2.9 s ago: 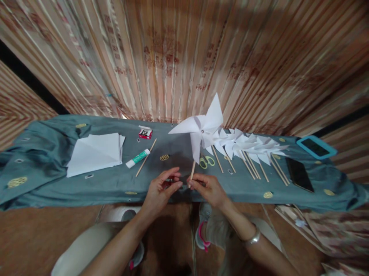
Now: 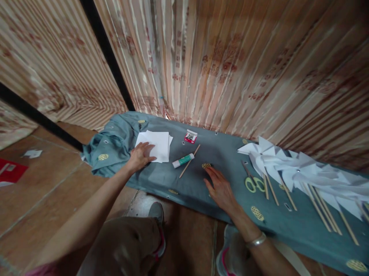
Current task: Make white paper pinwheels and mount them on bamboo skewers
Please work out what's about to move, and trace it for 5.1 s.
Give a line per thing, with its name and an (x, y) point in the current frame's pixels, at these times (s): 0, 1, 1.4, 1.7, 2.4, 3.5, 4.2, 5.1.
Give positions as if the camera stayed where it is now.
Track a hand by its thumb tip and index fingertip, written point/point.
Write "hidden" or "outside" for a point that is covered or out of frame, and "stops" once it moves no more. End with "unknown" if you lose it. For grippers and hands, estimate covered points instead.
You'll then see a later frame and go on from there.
white square paper sheet: (154, 146) (154, 143) (155, 144) (155, 144) (156, 144) (225, 185) (224, 181) (220, 179)
left hand: (155, 157)/(154, 146) (151, 149)/(152, 149) (152, 153)/(153, 155) (150, 154)/(152, 155) (150, 152)/(151, 153) (210, 193)/(216, 192) (204, 184)/(207, 174) (223, 217)/(225, 197)
right hand: (206, 179)/(203, 168) (206, 177)/(203, 167) (207, 177)/(203, 168) (207, 177)/(203, 167) (207, 176)/(203, 167) (232, 203)/(228, 191) (233, 186)/(233, 180) (233, 186)/(230, 179)

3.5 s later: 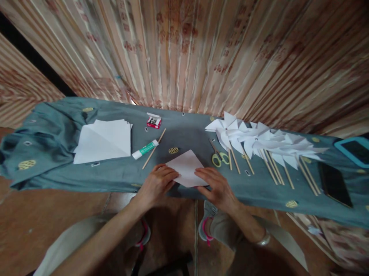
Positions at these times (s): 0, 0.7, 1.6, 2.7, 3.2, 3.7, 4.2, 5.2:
left hand: (175, 179)/(182, 177) (169, 172)/(172, 161) (190, 200)/(192, 180) (191, 202)/(192, 180) (192, 203)/(191, 180) (184, 196)/(188, 177) (172, 195)/(180, 180) (160, 195)/(165, 180)
right hand: (197, 185)/(193, 173) (199, 168)/(199, 162) (198, 168)/(195, 161) (197, 168)/(192, 160) (195, 169)/(191, 163) (189, 174)/(187, 165) (208, 175)/(205, 166) (209, 175)/(209, 168)

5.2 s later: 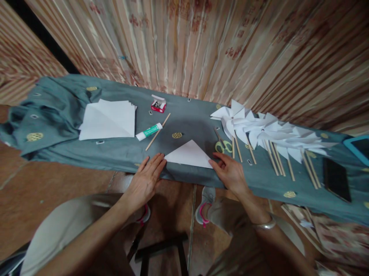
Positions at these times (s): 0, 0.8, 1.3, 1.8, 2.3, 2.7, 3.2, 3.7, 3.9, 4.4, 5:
white square paper sheet: (190, 156) (193, 155) (191, 156) (181, 154) (178, 154) (176, 153) (176, 153) stops
left hand: (161, 176)/(166, 162) (174, 180)/(186, 164) (175, 181)/(187, 167) (179, 182)/(187, 168) (178, 183)/(186, 171) (178, 185)/(186, 172) (179, 184)/(186, 172) (178, 185)/(186, 172) (178, 185)/(186, 172) (163, 167)/(170, 152) (165, 168)/(170, 155)
right hand: (210, 160)/(211, 155) (211, 164)/(208, 162) (207, 168)/(200, 168) (186, 150)/(183, 153) (174, 146)/(171, 146) (171, 145)/(167, 145) stops

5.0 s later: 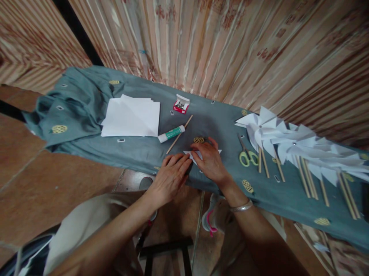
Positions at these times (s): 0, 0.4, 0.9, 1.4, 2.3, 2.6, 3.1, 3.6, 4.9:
white square paper sheet: (197, 156) (196, 155) (203, 156) (204, 157) (205, 158) (204, 157) (204, 158) stops
left hand: (186, 174)/(192, 161) (186, 175)/(193, 160) (187, 174)/(193, 159) (190, 175)/(194, 160) (190, 177)/(200, 163) (190, 178)/(200, 166) (190, 178)/(200, 165) (191, 178)/(201, 165) (202, 169)/(203, 160)
right hand: (193, 150)/(189, 150) (192, 154)/(190, 148) (198, 173)/(192, 165) (200, 175)/(194, 165) (206, 178)/(200, 171) (199, 179)/(200, 166) (201, 179)/(206, 161) (207, 174)/(213, 157) (213, 161)/(210, 153)

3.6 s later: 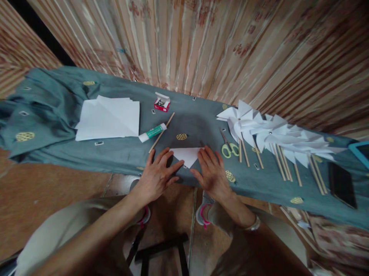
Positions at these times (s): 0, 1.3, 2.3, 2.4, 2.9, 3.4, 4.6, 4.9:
white square paper sheet: (188, 156) (186, 157) (198, 150) (199, 150) (203, 154) (203, 155) (204, 156) (204, 158)
left hand: (175, 175)/(184, 162) (183, 165)/(184, 157) (190, 166)/(197, 161) (192, 169)/(202, 159) (194, 176)/(211, 153) (193, 174)/(213, 155) (189, 172)/(213, 157) (189, 171)/(212, 159)
right hand: (190, 170)/(196, 153) (195, 157)/(192, 149) (219, 149)/(215, 149) (220, 148)/(217, 148) (226, 146)/(222, 149) (223, 150)/(218, 147) (226, 147)/(220, 151) (226, 148)/(222, 153)

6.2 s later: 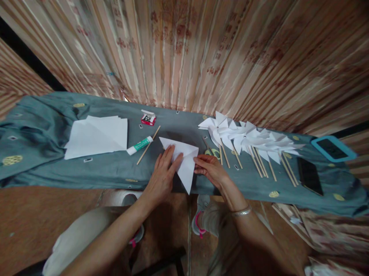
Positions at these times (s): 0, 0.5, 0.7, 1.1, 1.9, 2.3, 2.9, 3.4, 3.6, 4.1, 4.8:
white square paper sheet: (183, 159) (180, 162) (178, 161) (171, 163) (146, 169) (102, 140) (105, 138) (103, 138) (108, 138) (149, 158) (155, 156)
small red box of thumbtacks: (148, 119) (148, 119) (148, 119) (148, 119) (148, 119) (144, 119) (156, 119) (144, 121) stops
left hand: (169, 171)/(184, 155) (177, 166)/(170, 147) (176, 161)/(162, 144) (178, 158)/(175, 154) (157, 161)/(154, 159) (108, 135)/(107, 133) (109, 134)/(106, 132) (109, 134)/(108, 132) (115, 135)/(114, 132) (152, 150)/(154, 148) (161, 149)/(160, 147)
right hand: (193, 159)/(193, 161) (186, 161)/(189, 166) (183, 162)/(188, 167) (191, 156)/(187, 157) (154, 134)/(152, 126) (148, 116)/(148, 107) (163, 116)/(160, 119) (151, 119)/(149, 121) (154, 121)/(152, 115) (171, 148)/(170, 149) (164, 166)/(165, 165)

